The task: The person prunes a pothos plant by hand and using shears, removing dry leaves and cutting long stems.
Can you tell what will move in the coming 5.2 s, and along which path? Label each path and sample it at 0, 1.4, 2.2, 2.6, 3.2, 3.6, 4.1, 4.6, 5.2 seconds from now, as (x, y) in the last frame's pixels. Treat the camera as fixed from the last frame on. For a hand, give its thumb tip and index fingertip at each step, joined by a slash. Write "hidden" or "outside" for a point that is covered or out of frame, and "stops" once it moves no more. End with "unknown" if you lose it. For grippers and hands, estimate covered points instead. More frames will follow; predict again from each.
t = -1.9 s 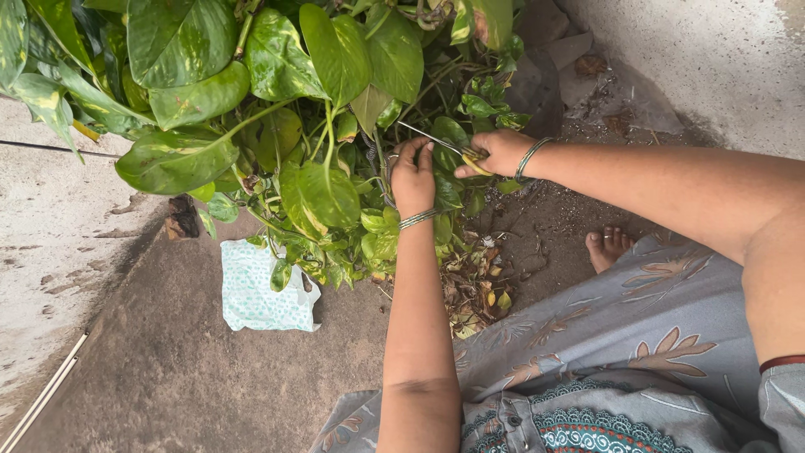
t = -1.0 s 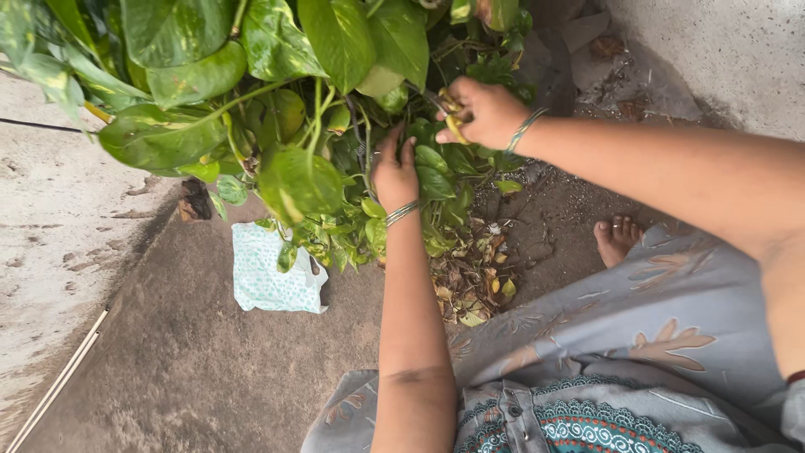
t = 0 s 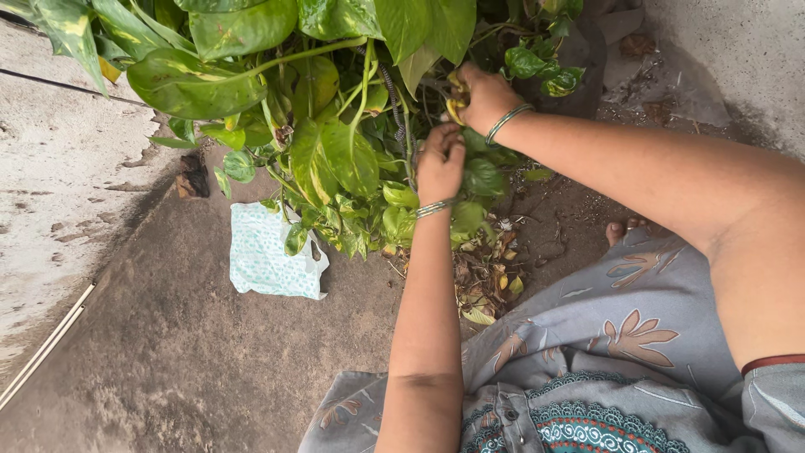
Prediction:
yellow-handled scissors: (450, 92) (452, 82) (460, 82) (466, 84) (442, 100) (448, 78) (514, 66) (655, 23) (766, 100)
long dry brown stem: hidden hidden hidden hidden hidden hidden (480, 95) (567, 72) (631, 119)
left hand: (457, 139)/(454, 125) (436, 120)/(434, 110) (411, 120)/(408, 122) (446, 144)/(441, 134) (444, 155)/(442, 141) (437, 154)/(432, 125) (424, 147)/(417, 109) (429, 152)/(422, 116) (507, 128)/(507, 69)
right hand: (454, 112)/(460, 82) (462, 99)/(464, 67) (476, 99)/(474, 66) (482, 102)/(479, 69) (438, 127)/(451, 99) (454, 94)/(456, 74) (523, 86)/(528, 65) (675, 54)/(686, 13) (755, 149)/(797, 102)

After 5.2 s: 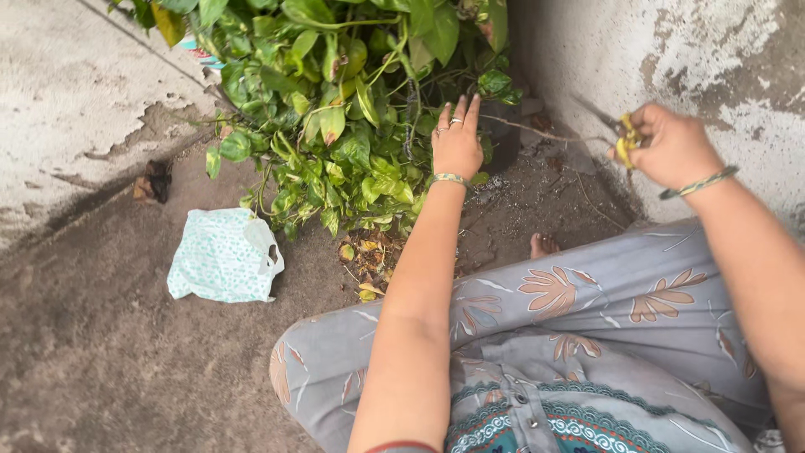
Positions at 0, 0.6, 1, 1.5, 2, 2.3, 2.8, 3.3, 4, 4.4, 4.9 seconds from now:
yellow-handled scissors: (615, 126) (553, 124) (600, 94) (574, 130) (528, 127) (523, 134) (524, 122) (527, 115) (528, 122) (526, 108) (477, 82)
long dry brown stem: (547, 135) (497, 82) (581, 152) (438, 234) hidden hidden hidden hidden hidden hidden hidden
left hand: (471, 138)/(475, 95) (451, 141)/(451, 137) (556, 165)/(558, 160) (412, 245)/(418, 238) (436, 137)/(441, 123) (417, 118)/(415, 123) (453, 151)/(459, 143) (418, 242)/(426, 229) (437, 102)/(430, 99) (435, 120)/(433, 120) (434, 121)/(433, 122)
right hand: (613, 153)/(630, 129) (568, 145)/(574, 123) (594, 118)/(609, 99) (596, 153)/(594, 126) (541, 151)/(551, 127) (543, 150)/(548, 128) (545, 145)/(550, 117) (537, 143)/(553, 116) (538, 145)/(553, 121) (526, 138)/(552, 119) (470, 104)/(504, 90)

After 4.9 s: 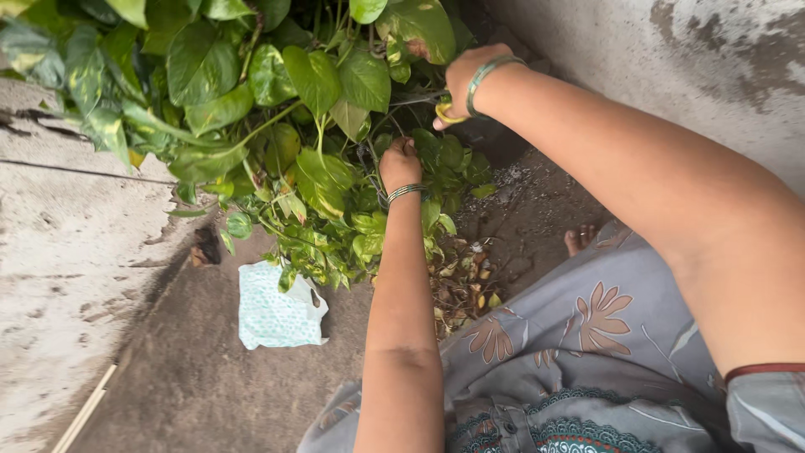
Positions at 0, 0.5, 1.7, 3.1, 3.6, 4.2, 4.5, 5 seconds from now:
yellow-handled scissors: (439, 101) (428, 99) (431, 94) (484, 85) (491, 85) (494, 76) (486, 85) (490, 97)
left hand: (410, 141)/(410, 139) (423, 128)/(421, 125) (434, 129)/(436, 126) (422, 111)/(403, 104) (405, 122)/(409, 120) (444, 248)/(444, 242) (430, 161)/(431, 155) (406, 109)/(397, 106)
right hand: (437, 131)/(476, 98) (426, 116)/(464, 89) (432, 110)/(461, 86) (494, 117)/(528, 92) (501, 116)/(535, 93) (504, 107)/(534, 88) (499, 117)/(538, 96) (503, 127)/(531, 103)

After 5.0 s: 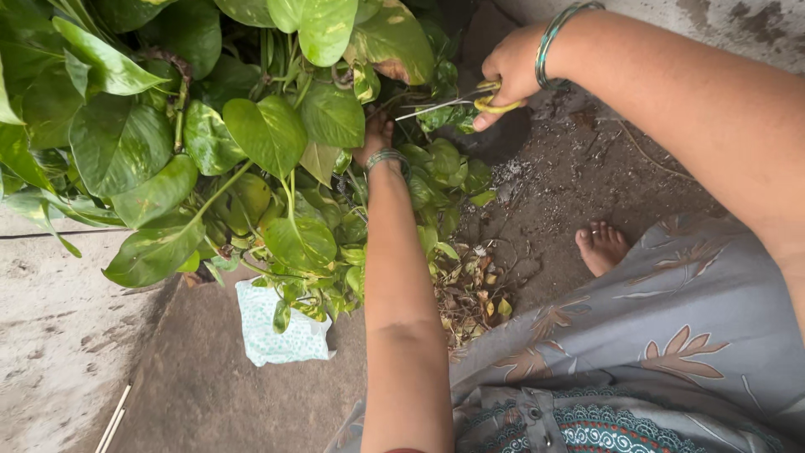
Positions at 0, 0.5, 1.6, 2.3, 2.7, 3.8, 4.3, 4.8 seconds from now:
yellow-handled scissors: (463, 99) (436, 93) (413, 92) (411, 77) (422, 77) (430, 76) (442, 70) (443, 76)
left hand: (375, 113)/(366, 109) (375, 132)/(379, 124) (465, 168)/(467, 159) (450, 342)/(461, 318) (393, 178)/(392, 168) (317, 105)/(318, 97) (438, 221)/(440, 206) (366, 162)/(386, 156)
right hand: (481, 134)/(509, 98) (451, 133)/(492, 100) (413, 112)/(438, 70) (419, 112)/(449, 78) (432, 112)/(463, 67) (440, 117)/(479, 72) (451, 115)/(485, 68) (453, 112)/(495, 72)

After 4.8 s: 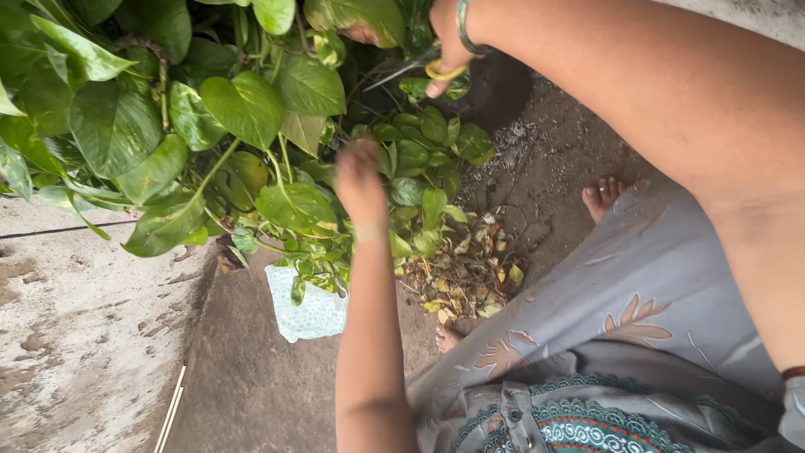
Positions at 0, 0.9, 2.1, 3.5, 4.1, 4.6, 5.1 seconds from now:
yellow-handled scissors: (418, 64) (429, 65) (426, 91) (453, 130) (460, 139) (515, 179) (502, 187)
left hand: (354, 159)/(372, 150) (320, 106)/(332, 107) (339, 127)/(332, 106) (253, 115)/(187, 57) (187, 126)/(115, 70) (206, 109)/(180, 108) (201, 107)/(191, 121)
right hand: (431, 99)/(469, 52) (443, 104)/(484, 54) (442, 121)/(462, 68) (476, 151)/(482, 110) (489, 157)/(485, 124) (518, 167)/(514, 160) (512, 176)/(501, 175)

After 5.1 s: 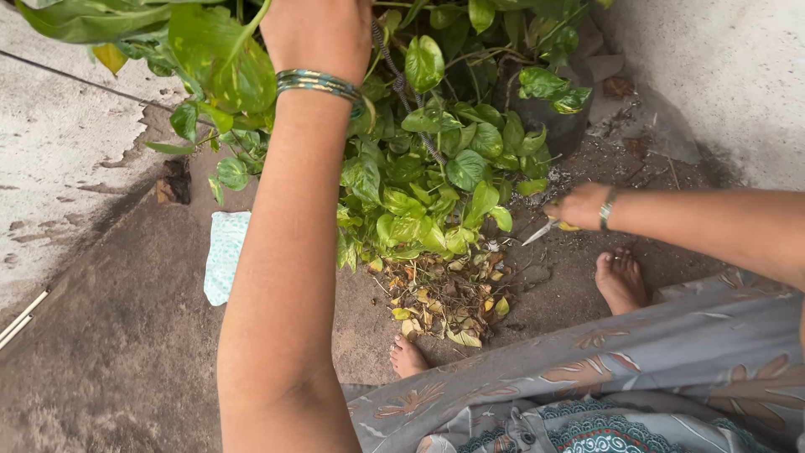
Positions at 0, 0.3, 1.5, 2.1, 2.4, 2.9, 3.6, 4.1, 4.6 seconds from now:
yellow-handled scissors: (551, 224) (572, 210) (554, 218) stops
left hand: outside outside outside (511, 29)/outside outside outside outside outside outside
right hand: (568, 218)/(553, 213) (588, 195)/(570, 183) (578, 208)/(569, 195) (574, 219)/(558, 195) (570, 214)/(559, 196) (572, 215)/(560, 197) (571, 214)/(561, 191) stops

